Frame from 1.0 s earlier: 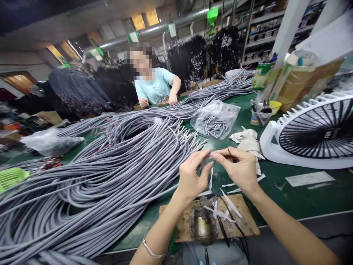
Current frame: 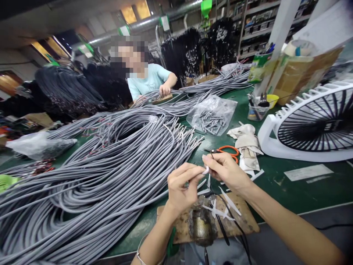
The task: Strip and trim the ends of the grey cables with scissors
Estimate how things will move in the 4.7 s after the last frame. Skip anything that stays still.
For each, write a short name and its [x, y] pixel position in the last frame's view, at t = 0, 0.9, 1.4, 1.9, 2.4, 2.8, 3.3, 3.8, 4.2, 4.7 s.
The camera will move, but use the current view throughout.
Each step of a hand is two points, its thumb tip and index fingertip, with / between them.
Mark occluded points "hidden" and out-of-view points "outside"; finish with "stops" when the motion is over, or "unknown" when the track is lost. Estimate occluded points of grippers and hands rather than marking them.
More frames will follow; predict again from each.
grey cable: [201, 174] [192, 164] [192, 162] [192, 162] [191, 162] [193, 162] [196, 162] [201, 165] [195, 166] [195, 163]
thin metal blade tool: [213, 158] [201, 160] [199, 161] [199, 160] [199, 164] [199, 163] [200, 164] [200, 163] [200, 163] [198, 160]
left hand: [200, 173]/[208, 172] [192, 165]/[198, 160] [192, 165]/[197, 159] [192, 166]/[196, 159] [192, 166]/[195, 160] [193, 166]/[197, 160] [197, 166]/[200, 161] [203, 167]/[208, 167] [198, 167]/[202, 166] [198, 163]/[202, 162]
right hand: [203, 157]/[212, 173] [205, 164]/[197, 161] [203, 165]/[195, 166] [204, 164]/[197, 166] [202, 165]/[200, 171] [203, 164]/[201, 170] [199, 159]/[201, 172] unknown

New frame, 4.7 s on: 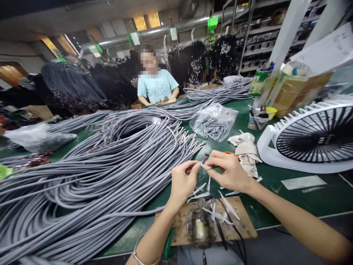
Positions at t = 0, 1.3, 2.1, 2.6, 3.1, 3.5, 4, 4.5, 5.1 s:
orange-handled scissors: [234, 155] [234, 155] [234, 155] [220, 150] [202, 169] [203, 167] [205, 170] [210, 156] [207, 165]
grey cable: [197, 165] [202, 174] [181, 157] [184, 158] [184, 162] [184, 161] [185, 162] [192, 165] [187, 166]
thin metal blade tool: [206, 159] [210, 173] [206, 179] stops
left hand: [201, 165]/[204, 165] [203, 174]/[209, 172] [185, 158]/[186, 153] [187, 157]/[190, 159] [189, 160]/[193, 163] [187, 159]/[192, 162] [190, 161]/[192, 162] [200, 167]/[196, 165] [191, 158]/[194, 161]
right hand: [207, 164]/[207, 169] [206, 164]/[210, 170] [207, 178]/[209, 179] [221, 153]/[221, 154] [204, 166]/[203, 163] [202, 165]/[206, 161] [208, 167]/[211, 171] [196, 158]/[206, 158] [199, 164]/[204, 165]

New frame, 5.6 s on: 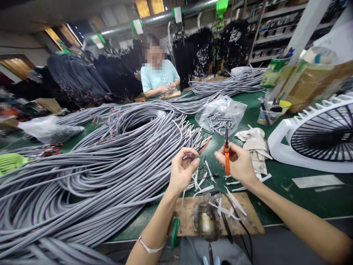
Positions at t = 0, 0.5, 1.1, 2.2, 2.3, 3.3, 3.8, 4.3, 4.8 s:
orange-handled scissors: [227, 153] [214, 169] [221, 163] [235, 156] stops
grey cable: [194, 155] [195, 159] [190, 154] outside outside hidden hidden hidden hidden
grey cable: hidden hidden hidden hidden hidden [218, 157] [209, 153] [210, 157] [208, 157]
thin metal blade tool: [214, 175] [214, 175] [214, 175] [213, 165] [211, 163] [260, 146] [238, 150] [222, 159] [219, 160]
left hand: [203, 161]/[199, 157] [194, 163]/[203, 165] [198, 155]/[193, 148] outside outside/[166, 259] [217, 159]/[219, 156] [209, 158]/[212, 153] [212, 161]/[214, 155] [210, 161]/[212, 156]
right hand: [214, 156]/[222, 156] [208, 167]/[216, 169] [213, 156]/[222, 164] [223, 173]/[215, 173] [219, 169]/[215, 169] [232, 143]/[227, 146] [224, 148]/[221, 146] [219, 155]/[219, 165] [220, 159]/[217, 162]

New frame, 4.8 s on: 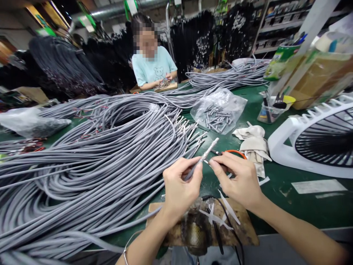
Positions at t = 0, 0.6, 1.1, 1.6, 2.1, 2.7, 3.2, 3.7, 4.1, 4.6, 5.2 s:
orange-handled scissors: [233, 154] [233, 154] [233, 154] [233, 154] [233, 154] [225, 158] [211, 171] [214, 173] [213, 175] [226, 153] [223, 160]
grey cable: [200, 160] [194, 153] [197, 159] [195, 157] [192, 156] [189, 154] [189, 153] [192, 156] [194, 156] [187, 163] [176, 157]
thin metal blade tool: [212, 166] [219, 163] [225, 161] [214, 166] [212, 168] [207, 180] stops
left hand: [202, 166]/[204, 159] [196, 156]/[197, 155] [198, 163]/[200, 157] [199, 161]/[200, 153] [193, 154]/[189, 174] [193, 155]/[192, 154] [190, 155]/[193, 152] [194, 159]/[199, 156] [196, 158]/[200, 158] [190, 162]/[193, 168] [179, 156]/[182, 158]
right hand: [213, 164]/[211, 167] [203, 206]/[198, 206] [215, 159]/[213, 164] [211, 162]/[213, 169] [206, 166]/[208, 172] [231, 158]/[230, 159] [197, 168]/[210, 167] [199, 168]/[212, 168] [202, 168]/[214, 177] [222, 152]/[228, 155] [203, 150]/[198, 146]

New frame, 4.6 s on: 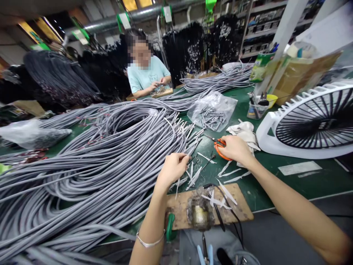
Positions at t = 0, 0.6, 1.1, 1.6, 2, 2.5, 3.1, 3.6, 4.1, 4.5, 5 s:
orange-handled scissors: [220, 146] [218, 152] [218, 152] [218, 152] [218, 152] [218, 152] [218, 152] [218, 152] [214, 151] [197, 162] [196, 167]
grey cable: [187, 158] [177, 151] [170, 152] [179, 158] [180, 160] [181, 161] [180, 162] [177, 157] [178, 156] [171, 156] [177, 160]
grey cable: hidden hidden [182, 173] [181, 172] [179, 176] [179, 177] [178, 180] [184, 170] hidden hidden hidden
left hand: [190, 155]/[193, 162] [180, 151]/[182, 153] [173, 149]/[176, 152] [180, 159]/[181, 169] [181, 160]/[187, 161] [181, 161]/[187, 162] [182, 162]/[189, 157] [179, 158]/[184, 157] [179, 158]/[181, 159] [171, 160]/[174, 158] [176, 164]/[179, 160]
right hand: [217, 146]/[223, 148] [201, 146]/[196, 143] [180, 171]/[181, 171] [179, 170]/[181, 173] [180, 172]/[182, 176] [181, 174]/[182, 178] [181, 174]/[182, 177] [187, 169]/[187, 169] [221, 153]/[221, 151] [190, 167]/[195, 161] [186, 173]/[192, 167]

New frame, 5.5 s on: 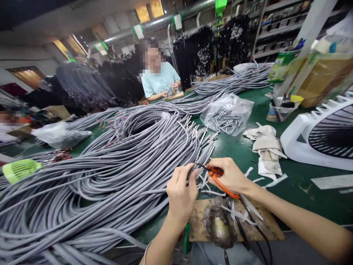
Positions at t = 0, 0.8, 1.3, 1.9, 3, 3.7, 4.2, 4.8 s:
orange-handled scissors: [217, 177] [219, 180] [217, 180] [220, 182] [231, 158] [213, 169] [217, 164] [221, 160]
grey cable: [196, 166] [198, 170] [198, 171] [198, 170] [193, 168] [206, 179] [196, 173] [207, 173]
left hand: [195, 170]/[195, 165] [193, 174]/[199, 169] [195, 176]/[199, 169] [195, 177]/[198, 169] [192, 166]/[198, 178] [207, 185]/[210, 197] [196, 174]/[201, 178] [209, 180]/[205, 195]
right hand: [211, 176]/[217, 177] [212, 178]/[213, 178] [213, 178]/[210, 174] [214, 179]/[218, 181] [213, 157]/[221, 159] [196, 164]/[200, 176] [204, 159]/[208, 170] [200, 159]/[211, 168]

